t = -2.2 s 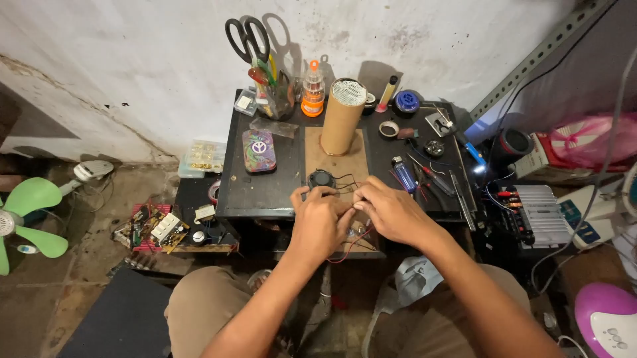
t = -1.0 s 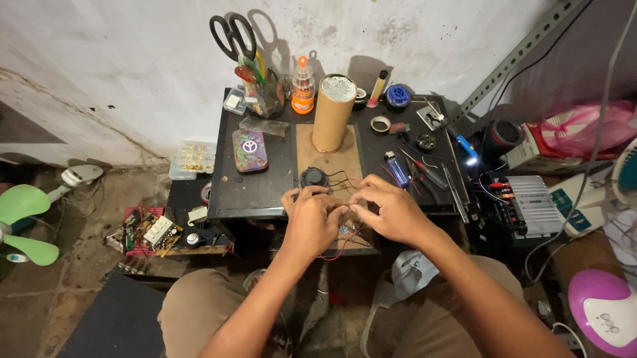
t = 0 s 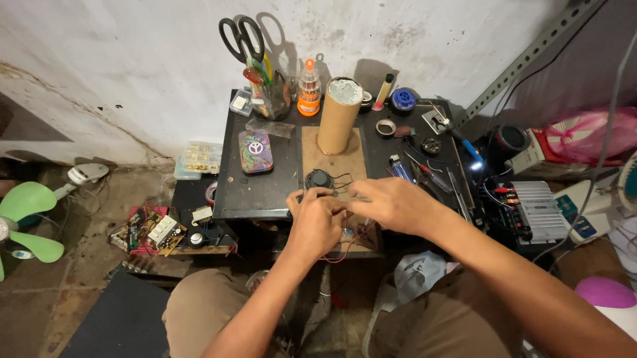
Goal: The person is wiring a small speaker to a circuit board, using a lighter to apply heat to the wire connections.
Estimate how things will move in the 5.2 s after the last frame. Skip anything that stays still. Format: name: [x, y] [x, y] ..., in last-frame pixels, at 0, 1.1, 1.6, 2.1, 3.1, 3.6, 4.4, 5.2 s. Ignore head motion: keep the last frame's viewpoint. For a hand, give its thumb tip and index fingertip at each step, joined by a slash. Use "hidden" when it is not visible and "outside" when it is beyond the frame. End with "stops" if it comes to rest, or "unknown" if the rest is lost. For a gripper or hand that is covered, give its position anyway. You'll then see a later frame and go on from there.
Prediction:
right hand: [358, 201]/[357, 207] [357, 212]/[359, 211] [355, 215]/[353, 213] [364, 202]/[373, 208] [355, 209]/[353, 210] [365, 199]/[369, 205] [353, 209]/[365, 212] [358, 201]/[353, 198]

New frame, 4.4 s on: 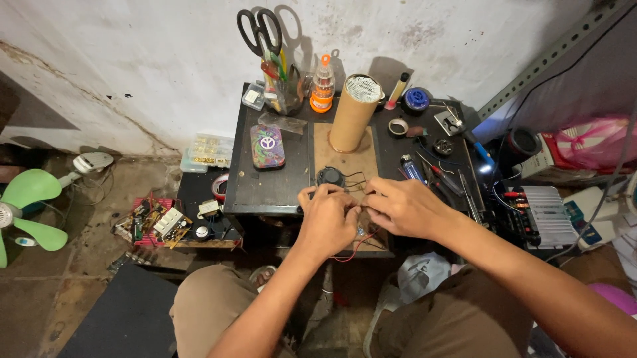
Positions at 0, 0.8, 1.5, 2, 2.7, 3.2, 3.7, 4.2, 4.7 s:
thin red and black wires: [364, 224] [365, 223] [365, 222] [365, 223] [365, 222] [366, 223] [365, 223] [369, 223] [388, 213]
right hand: [368, 208]/[379, 211] [373, 200]/[368, 197] [365, 197]/[364, 197] [372, 207]/[375, 205] [365, 204]/[369, 208] [375, 204]/[377, 209] [369, 206]/[375, 210] [365, 204]/[364, 203] [424, 191]/[437, 178]

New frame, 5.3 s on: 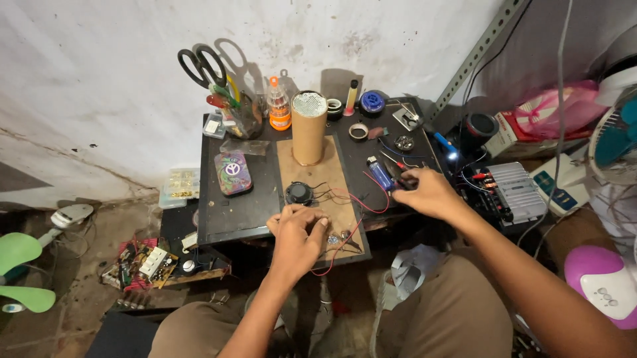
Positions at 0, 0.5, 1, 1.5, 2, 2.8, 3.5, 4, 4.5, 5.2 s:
dark-handled needle-nose pliers: [400, 179] [395, 189] [354, 211] [348, 215] [349, 218] [346, 208] [349, 207] [342, 212] [345, 215] [331, 214]
thin red and black wires: [354, 221] [350, 220] [347, 229] [342, 231] stops
right hand: [392, 195]/[402, 178] [384, 203]/[382, 187] [364, 217]/[354, 204] [355, 221]/[348, 211] [357, 223]/[370, 228] [351, 213]/[361, 206] [353, 207]/[352, 196] [345, 207]/[345, 201] [350, 222]/[356, 219] [341, 219]/[364, 219]

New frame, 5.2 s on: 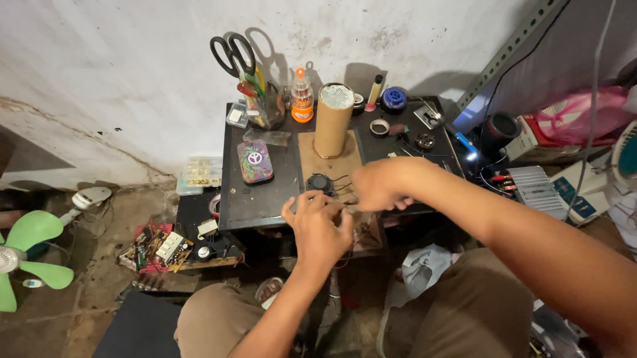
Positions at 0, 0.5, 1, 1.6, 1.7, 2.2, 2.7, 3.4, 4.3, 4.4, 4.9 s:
dark-handled needle-nose pliers: [358, 204] [376, 203] [369, 203] [364, 203] [367, 204] [387, 211] [380, 194] [364, 203] [365, 203] [377, 199] [373, 200]
left hand: [342, 211]/[342, 214] [348, 211]/[353, 212] [350, 214]/[354, 214] [348, 214]/[356, 210] [349, 214]/[352, 210] [352, 214]/[351, 217] [348, 216]/[350, 212] [350, 214]/[353, 211] [346, 214]/[346, 216] [348, 212]/[348, 213] [352, 211]/[352, 207]
right hand: [366, 210]/[390, 212] [382, 206]/[385, 200] [371, 203]/[373, 195] [368, 201]/[374, 197] [372, 207]/[380, 202] [371, 210]/[385, 222] [392, 200]/[388, 190] [367, 200]/[371, 194] [381, 210]/[397, 218] [385, 205]/[391, 206] [376, 198]/[379, 192]

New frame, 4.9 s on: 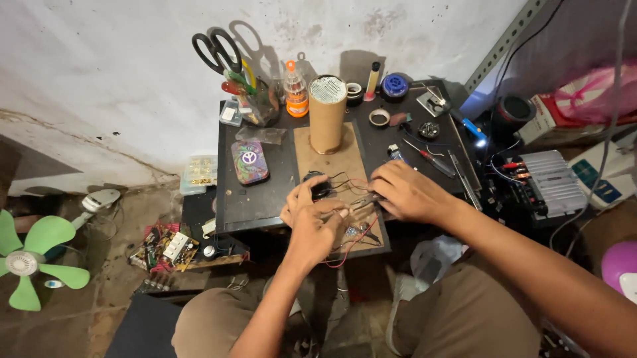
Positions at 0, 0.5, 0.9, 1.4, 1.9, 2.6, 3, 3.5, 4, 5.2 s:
dark-handled needle-nose pliers: [371, 198] [367, 199] [361, 201] [365, 206] [367, 198] [358, 213] [352, 212] [353, 191] [373, 203] [383, 199]
left hand: [347, 212]/[348, 207] [347, 212]/[350, 207] [344, 213]/[349, 209] [344, 213]/[341, 216] [342, 216]/[339, 217] [343, 213]/[344, 209] [344, 212]/[346, 212] [342, 211]/[340, 211] [340, 213]/[343, 210] [344, 214]/[341, 218]
right hand: [375, 196]/[378, 189] [368, 199]/[370, 190] [365, 198]/[369, 192] [371, 214]/[383, 217] [372, 212]/[388, 210] [359, 213]/[356, 203] [354, 211]/[359, 206] [352, 204]/[366, 205] [375, 206]/[378, 200] [364, 211]/[380, 211]

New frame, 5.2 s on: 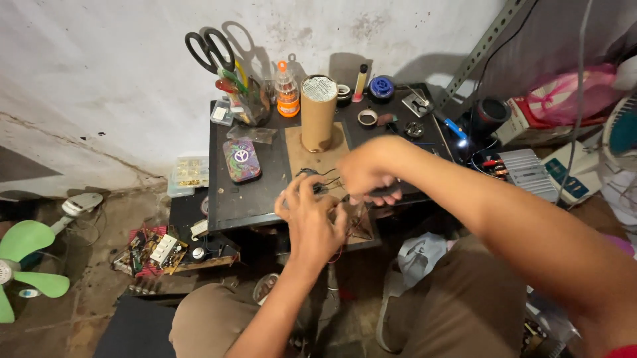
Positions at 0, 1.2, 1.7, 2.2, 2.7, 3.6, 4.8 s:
dark-handled needle-nose pliers: [374, 192] [358, 199] [359, 200] [373, 193] [363, 193] [358, 200] [360, 195]
right hand: [357, 204]/[372, 203] [361, 200]/[366, 194] [362, 203]/[373, 203] [353, 203]/[375, 204] [371, 195]/[373, 189] [362, 207]/[375, 209] [368, 196]/[371, 190]

